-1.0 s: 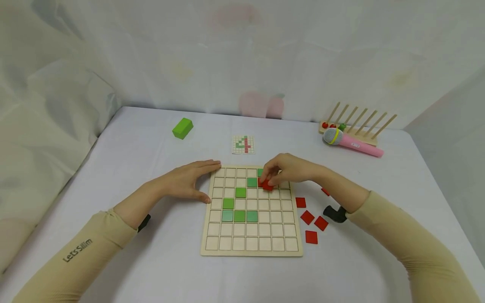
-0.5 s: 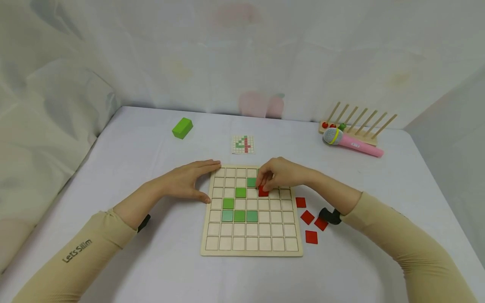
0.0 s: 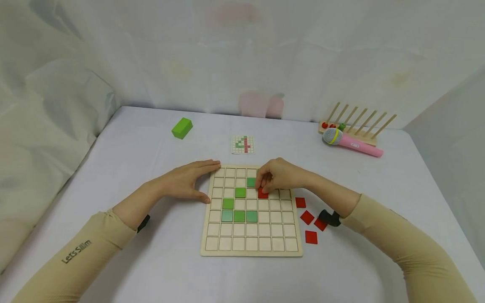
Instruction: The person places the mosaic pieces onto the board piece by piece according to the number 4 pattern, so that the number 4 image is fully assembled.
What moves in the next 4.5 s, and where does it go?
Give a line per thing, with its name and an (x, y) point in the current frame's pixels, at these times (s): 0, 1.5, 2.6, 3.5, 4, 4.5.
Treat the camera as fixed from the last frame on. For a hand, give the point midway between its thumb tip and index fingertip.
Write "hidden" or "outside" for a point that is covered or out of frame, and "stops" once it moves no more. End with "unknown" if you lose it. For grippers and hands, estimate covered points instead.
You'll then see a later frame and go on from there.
red square mosaic tile: (300, 203) (300, 203) (301, 199) (278, 190) (266, 195) (264, 201)
right hand: (254, 192) (297, 199) (297, 197) (271, 189) (259, 193) (257, 198)

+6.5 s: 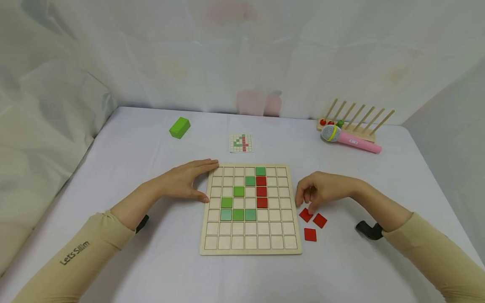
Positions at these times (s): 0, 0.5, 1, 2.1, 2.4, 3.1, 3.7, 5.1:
red square mosaic tile: (305, 215) (305, 215) (305, 210) (289, 201) (279, 203) (264, 211) (262, 215) (262, 215)
right hand: (299, 210) (299, 217) (299, 212) (282, 200) (273, 201) (257, 208) (256, 213) (290, 218)

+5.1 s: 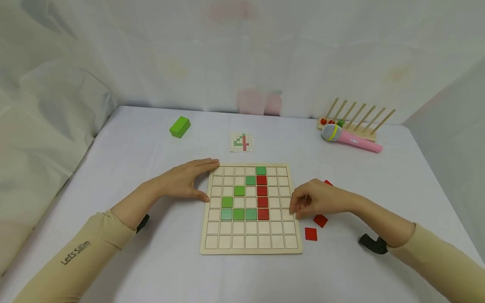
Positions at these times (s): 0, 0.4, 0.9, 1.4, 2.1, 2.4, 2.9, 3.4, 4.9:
red square mosaic tile: (321, 221) (321, 221) (320, 220) (320, 218) (309, 208) (295, 205) (272, 211) (266, 221) (264, 228)
right hand: (291, 217) (315, 221) (316, 223) (316, 219) (302, 209) (289, 205) (266, 209) (260, 218) (262, 222)

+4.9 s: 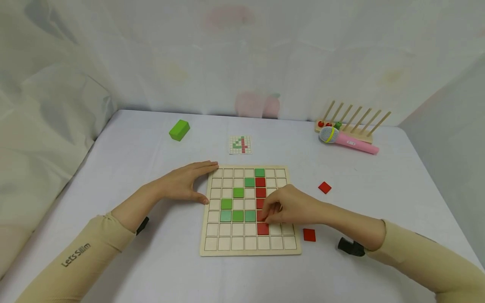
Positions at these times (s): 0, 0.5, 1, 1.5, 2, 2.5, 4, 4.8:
red square mosaic tile: (309, 235) (309, 235) (309, 235) (309, 235) (311, 233) (304, 223) (264, 241) (264, 243)
right hand: (261, 223) (292, 223) (308, 230) (306, 239) (307, 236) (299, 223) (260, 238) (259, 240)

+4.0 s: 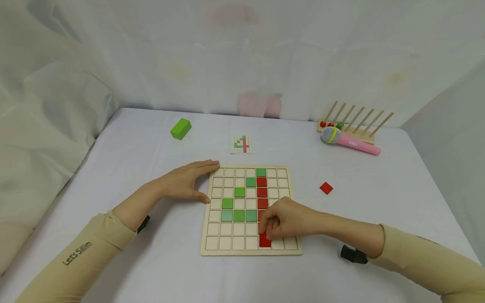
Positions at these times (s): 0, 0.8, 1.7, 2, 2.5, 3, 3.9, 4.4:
red square mosaic tile: (327, 188) (327, 188) (327, 188) (327, 188) (326, 188) (325, 188) (292, 195) hidden
right hand: (261, 238) (260, 240) (308, 177) (318, 182) (322, 188) (321, 187) (285, 194) unknown

